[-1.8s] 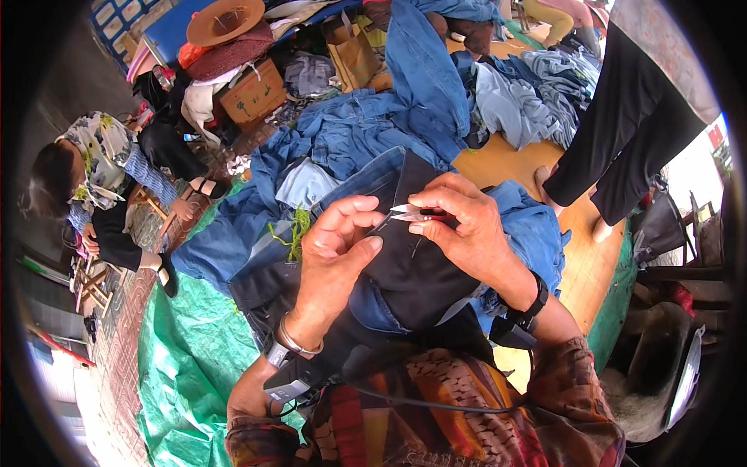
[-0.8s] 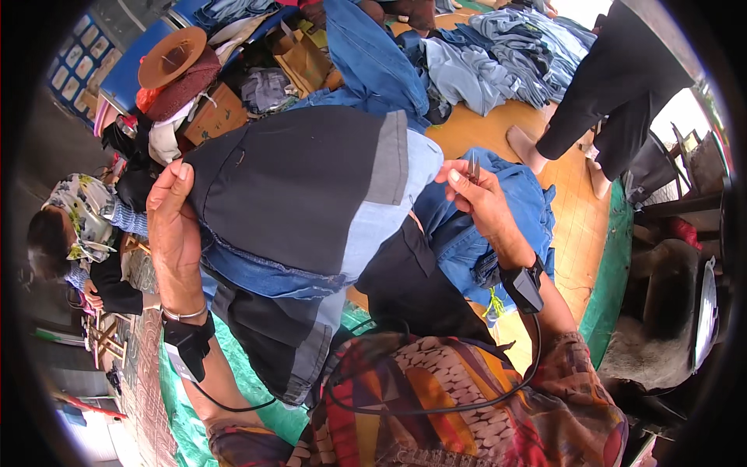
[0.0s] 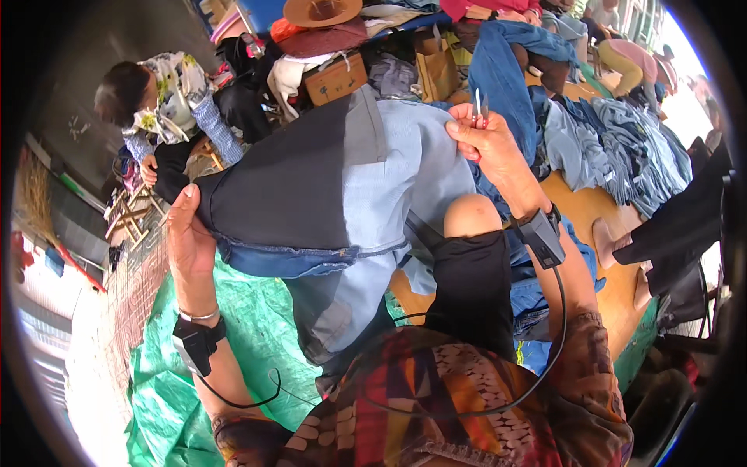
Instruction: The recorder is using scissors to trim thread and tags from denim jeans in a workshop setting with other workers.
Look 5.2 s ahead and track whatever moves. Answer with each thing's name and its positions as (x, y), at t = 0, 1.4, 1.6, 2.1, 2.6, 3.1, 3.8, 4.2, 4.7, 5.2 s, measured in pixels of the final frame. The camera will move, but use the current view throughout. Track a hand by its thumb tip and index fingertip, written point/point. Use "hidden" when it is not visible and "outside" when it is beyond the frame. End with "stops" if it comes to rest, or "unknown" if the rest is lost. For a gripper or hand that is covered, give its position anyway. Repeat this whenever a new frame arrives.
inside-out light blue jeans with black waistband: (350, 204) (310, 263) (306, 264) (322, 257) (310, 256) (309, 262) (311, 255) (269, 91) (363, 209) (361, 216)
small red thread scissors: (479, 112) (373, 205) (370, 211) (375, 233) (386, 231) (389, 243) (425, 211) (457, 204) (489, 196) hidden
left hand: (185, 193)/(193, 181) (304, 328)/(298, 324) (298, 376)/(287, 382) (303, 251)/(292, 233) (268, 342)/(269, 343) (254, 301)/(254, 296) (231, 233)/(247, 227) (103, 80)/(103, 65) (291, 292)/(267, 258) (268, 277)/(278, 264)
right hand: (449, 125)/(450, 119) (353, 219)/(352, 208) (353, 225)/(351, 213) (355, 245)/(357, 232) (364, 243)/(364, 231) (370, 253)/(366, 239) (414, 213)/(416, 204) outside (486, 198)/(478, 187) (490, 207)/(483, 192)

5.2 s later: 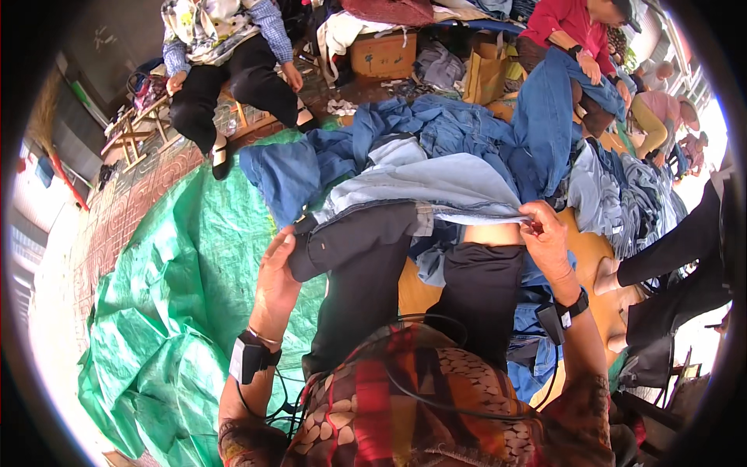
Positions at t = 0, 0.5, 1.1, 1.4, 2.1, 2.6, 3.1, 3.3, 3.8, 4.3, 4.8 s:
inside-out light blue jeans with black waistband: (403, 198) (413, 227) (410, 250) (401, 248) (391, 248) (412, 247) (413, 230) (412, 226) (435, 114) (424, 241) (440, 246)
small red thread scissors: hidden hidden (574, 252) (524, 255) (476, 258) (522, 189) (549, 152) (524, 168) (595, 67) (562, 291) (571, 284)
left hand: (281, 237)/(292, 225) (290, 321)/(281, 300) (334, 332)/(332, 314) (324, 304)/(318, 285) (298, 245)/(305, 234) (293, 250)/(297, 236) (258, 212)/(266, 205) (258, 194)/(262, 189) (213, 53)/(215, 56) (266, 269)/(271, 257) (279, 285)/(287, 272)
right hand: (524, 226)/(524, 210) (597, 207)/(599, 189) (560, 261)/(559, 243) (508, 260)/(504, 245) (466, 267)/(459, 253) (511, 199)/(508, 196) (534, 159)/(534, 161) (513, 174)/(508, 169) (575, 68)/(577, 75) (548, 294)/(551, 297) (557, 282)/(557, 284)

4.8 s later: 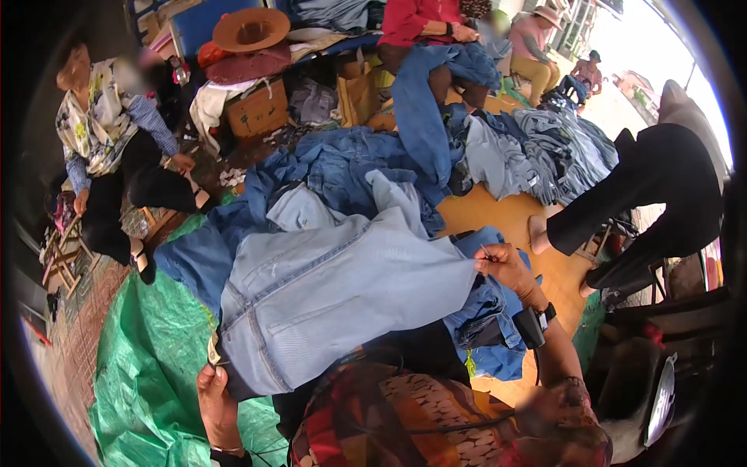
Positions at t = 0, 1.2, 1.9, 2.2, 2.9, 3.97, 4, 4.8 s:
inside-out light blue jeans with black waistband: (338, 286) (328, 291) (382, 267) (382, 266) (310, 283) (282, 296) (282, 295) (274, 282)
small red thread scissors: (491, 259) (449, 229) hidden hidden (277, 352) (268, 361) (269, 362) (268, 325)
left hand: (220, 372)/(222, 359) (263, 372)/(248, 349) (251, 371)/(247, 364) (257, 371)/(251, 361) (254, 373)/(257, 369) (251, 367)/(252, 366) (250, 366)/(252, 365) (250, 338)/(249, 334)
right hand: (476, 264)/(478, 265) (433, 234)/(427, 225) (255, 377)/(252, 367) (249, 373)/(240, 365) (288, 361)/(275, 343) (277, 365)/(272, 353) (277, 365)/(273, 353) (279, 330)/(266, 319)

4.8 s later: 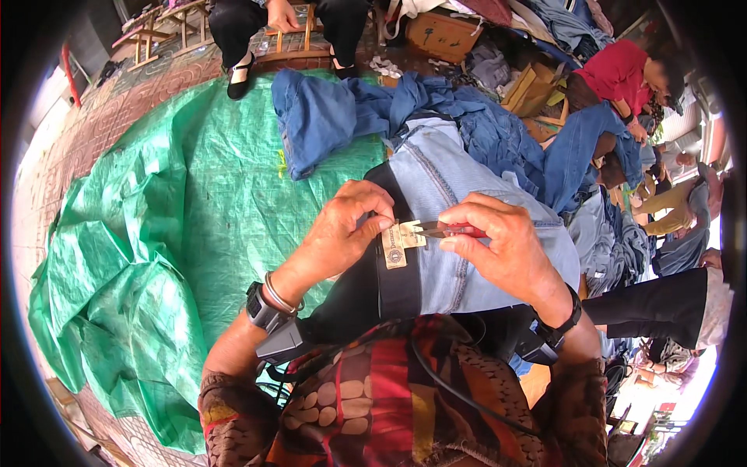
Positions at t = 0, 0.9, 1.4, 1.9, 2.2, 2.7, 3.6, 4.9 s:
inside-out light blue jeans with black waistband: (455, 193) (445, 177) (443, 170) (450, 252) (448, 254) (464, 230) (484, 237) (507, 246)
small red thread scissors: (445, 230) (426, 220) (422, 212) (420, 203) (415, 206) (522, 178) (539, 239) (566, 250)
left hand: (388, 224)/(391, 219) (387, 214)/(384, 213) (385, 205)/(380, 210) (384, 194)/(385, 205) (381, 193)/(382, 203) (282, 254)/(275, 248) (411, 250)/(428, 222) (513, 204)/(511, 202)
right hand: (453, 243)/(451, 223) (437, 226)/(438, 215) (432, 218)/(433, 209) (430, 214)/(431, 200) (426, 214)/(426, 202) (510, 189)/(511, 175) (530, 245)/(533, 230) (561, 255)/(564, 240)

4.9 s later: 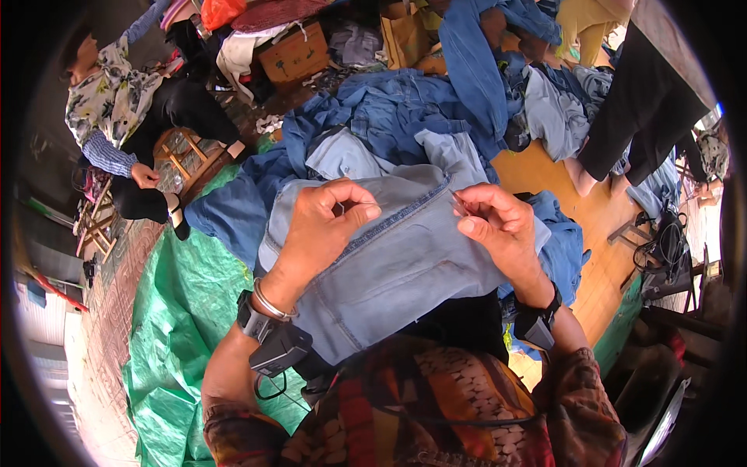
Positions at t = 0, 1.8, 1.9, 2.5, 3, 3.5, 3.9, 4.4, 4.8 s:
inside-out light blue jeans with black waistband: (391, 257) (359, 268) (355, 271) (357, 256) (360, 252) (361, 254) (342, 243) (333, 241) (335, 239)
small red thread scissors: (466, 210) (418, 277) (401, 284) (380, 288) (367, 292) (368, 294) (353, 259) (341, 259) (343, 262)
left hand: (370, 211)/(366, 210) (271, 336)/(278, 311) (259, 367)/(274, 309) (312, 332)/(317, 286) (332, 338)/(321, 292) (336, 340)/(320, 297) (283, 320)/(299, 281) (294, 325)/(303, 283) (300, 324)/(302, 284)
right hand: (460, 223)/(458, 199) (409, 292)/(405, 260) (397, 302)/(388, 270) (384, 301)/(374, 281) (379, 300)/(369, 282) (378, 300)/(373, 286) (358, 272)/(353, 255) (343, 271)/(340, 255) (344, 276)/(337, 259)

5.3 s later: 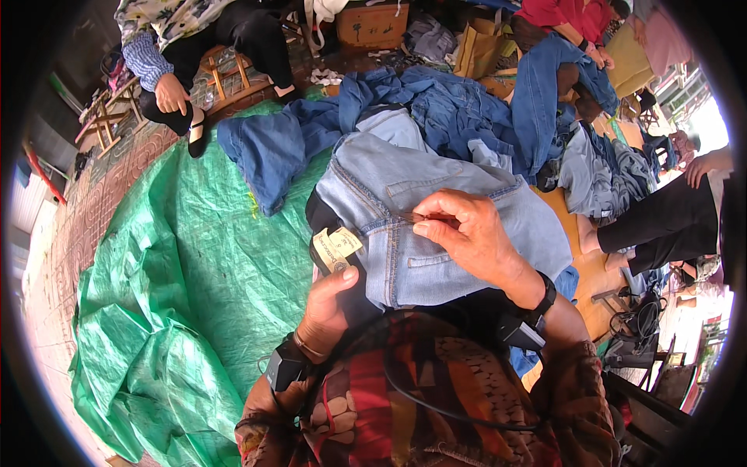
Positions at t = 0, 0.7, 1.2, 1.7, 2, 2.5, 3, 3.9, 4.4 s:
inside-out light blue jeans with black waistband: (409, 204) (404, 197) (404, 228) (409, 218) (424, 212) (429, 229) (450, 208) (418, 250) (385, 247)
small red thread scissors: (423, 218) (426, 222) (441, 213) (350, 318) (410, 274) (517, 186) (566, 151) (563, 278) (548, 205)
left hand: (353, 274)/(357, 234) (362, 262)/(354, 241) (317, 267)/(326, 244) (331, 289)/(333, 263) (299, 275)/(311, 245) (282, 228)/(302, 223) (249, 198)/(264, 190) (220, 273)/(230, 259) (223, 267)/(235, 255)
right hand: (420, 228)/(422, 215) (403, 230)/(412, 224) (413, 217)/(424, 219) (361, 313)/(334, 289) (409, 275)/(387, 248) (510, 201)/(503, 194) (551, 157)/(550, 155) (552, 289)/(551, 287) (534, 217)/(533, 200)

